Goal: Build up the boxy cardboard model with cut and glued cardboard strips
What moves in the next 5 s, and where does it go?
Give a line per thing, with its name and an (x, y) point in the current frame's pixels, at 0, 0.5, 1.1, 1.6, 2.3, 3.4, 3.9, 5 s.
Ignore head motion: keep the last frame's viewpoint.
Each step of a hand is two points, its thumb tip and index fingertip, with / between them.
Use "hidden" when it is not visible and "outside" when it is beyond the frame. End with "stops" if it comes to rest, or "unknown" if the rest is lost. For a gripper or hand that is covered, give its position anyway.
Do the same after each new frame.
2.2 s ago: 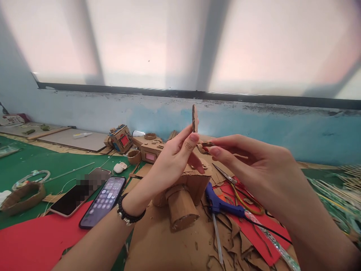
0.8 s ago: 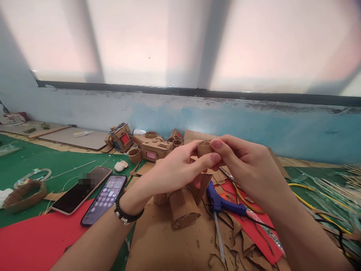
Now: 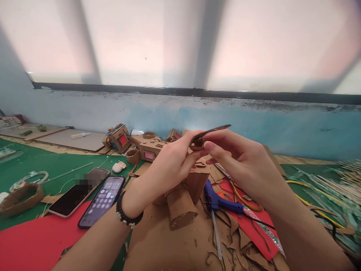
brown cardboard strip: (202, 137) (200, 138) (199, 137) (198, 131) (193, 129) (183, 136) (179, 137) (188, 140)
left hand: (204, 150)/(209, 137) (201, 148)/(204, 143) (198, 150)/(204, 142) (202, 148)/(202, 132) (196, 131)/(201, 121) (197, 131)/(199, 125) (193, 131)/(194, 128) (196, 124)/(192, 156)
right hand: (200, 142)/(198, 145) (198, 144)/(200, 144) (195, 146)/(196, 146) (197, 146)/(199, 142) (203, 146)/(201, 143) (202, 149)/(190, 144) (206, 150)/(195, 143) (209, 154)/(203, 148)

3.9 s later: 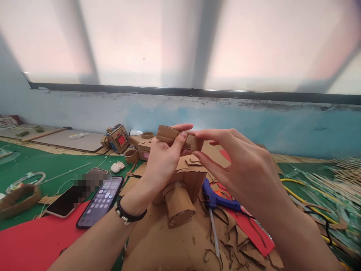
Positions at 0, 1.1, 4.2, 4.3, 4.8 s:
brown cardboard strip: (176, 136) (185, 139) hidden hidden hidden
left hand: (190, 130)/(192, 127) (192, 123)/(190, 155) unknown
right hand: (203, 148)/(192, 142) (205, 152)/(199, 146) (212, 155)/(199, 143) (190, 168)/(182, 153) (187, 154)/(181, 159)

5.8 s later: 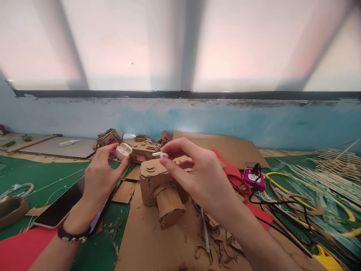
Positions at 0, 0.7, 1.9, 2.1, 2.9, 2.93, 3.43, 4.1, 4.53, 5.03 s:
brown cardboard strip: hidden (231, 200) (231, 200) (231, 200) (231, 200) (231, 200) (231, 200) (231, 200) (231, 200) (220, 190)
white earbud: (160, 155) (147, 163) (148, 165) hidden hidden hidden hidden hidden hidden hidden
white earbud case: (123, 151) (143, 171) (145, 169) (144, 170) (104, 155) (105, 156) (109, 164) (108, 168) (106, 171) (106, 171)
left hand: (124, 156)/(116, 146) (146, 177)/(145, 157) (145, 176)/(141, 156) (146, 176)/(141, 156) (108, 154)/(103, 150) (109, 155)/(105, 153) (114, 163)/(108, 162) (117, 160)/(115, 160) (149, 183)/(157, 168) (150, 174)/(158, 165)
right hand: (161, 158)/(160, 157) (155, 166)/(147, 169) (156, 163)/(145, 159) (156, 163)/(150, 163) (163, 157)/(158, 163) (163, 157)/(158, 163) (169, 153)/(165, 160) (203, 166)/(205, 173) (222, 180)/(223, 178) (228, 172)/(231, 175)

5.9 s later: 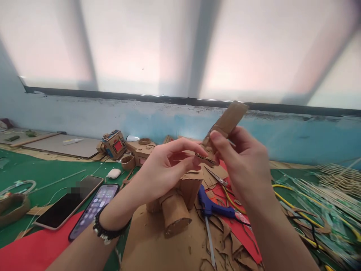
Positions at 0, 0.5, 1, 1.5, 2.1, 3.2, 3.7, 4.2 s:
brown cardboard strip: (223, 126) (205, 142) (210, 166) (193, 174) (185, 189) (179, 170) (181, 193) (187, 179)
left hand: (202, 158)/(206, 158) (220, 165)/(214, 172) (222, 181)/(215, 189) (216, 165)/(202, 169) (212, 174)/(202, 174) (199, 149)/(185, 154) (203, 153)/(185, 154) (195, 136)/(186, 135)
right hand: (211, 130)/(214, 135) (191, 150)/(202, 168) (191, 155)/(211, 175) (190, 155)/(207, 171) (191, 156)/(213, 173) (184, 157)/(198, 166) (182, 162)/(199, 179) (184, 156)/(193, 173)

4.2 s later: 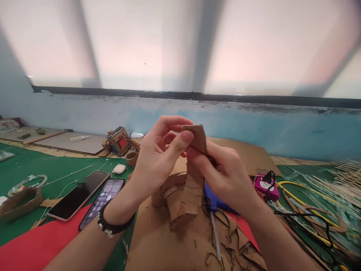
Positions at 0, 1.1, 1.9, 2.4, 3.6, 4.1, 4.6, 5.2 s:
brown cardboard strip: (193, 173) (216, 177) (206, 179) (210, 186) (202, 185) (200, 186) (198, 184) (199, 183)
cardboard camera with pink screen: (153, 151) (153, 151) (153, 151) (153, 151) (159, 147) (161, 144) (157, 149) (158, 150)
left hand: (201, 128)/(190, 129) (219, 195)/(214, 195) (212, 176)/(200, 169) (223, 160)/(208, 164) (165, 154)/(164, 139) (145, 150)/(158, 150) (150, 161)/(160, 154) (151, 152)/(155, 145)
right hand: (188, 150)/(199, 168) (224, 190)/(236, 166) (209, 197)/(206, 189) (208, 201)/(202, 201) (206, 201)/(199, 194) (204, 199)/(198, 193) (202, 199)/(196, 192) (203, 197)/(198, 189)

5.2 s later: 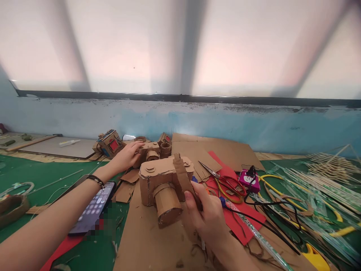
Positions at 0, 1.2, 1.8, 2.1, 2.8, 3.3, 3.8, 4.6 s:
brown cardboard strip: (184, 179) (168, 193) (173, 190) (180, 188) (190, 188) (194, 189) (191, 181) (165, 187)
cardboard camera with pink screen: (149, 151) (140, 152) stops
left hand: (141, 153)/(146, 146) (165, 182)/(162, 189) (165, 191)/(163, 205) (169, 198)/(169, 196) (174, 206)/(176, 202) (184, 230)/(182, 212) (179, 212)/(184, 214) (167, 189)/(171, 184)
right hand: (188, 192)/(183, 185) (177, 199)/(174, 200) (193, 178)/(194, 175) (201, 170)/(204, 164) (195, 185)/(211, 154) (196, 184)/(207, 158) (193, 190)/(193, 177) (186, 195)/(186, 182)

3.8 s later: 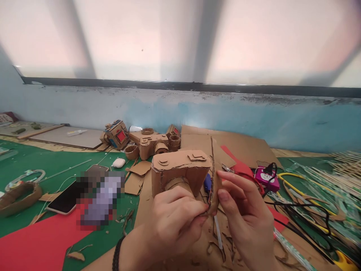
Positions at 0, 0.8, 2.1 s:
brown cardboard strip: (214, 179) (182, 183) (218, 193)
left hand: (200, 212)/(208, 216) (185, 186)/(188, 180) (165, 178)/(170, 174)
right hand: (217, 189)/(216, 174) (207, 194)/(208, 180) (232, 164)/(230, 154)

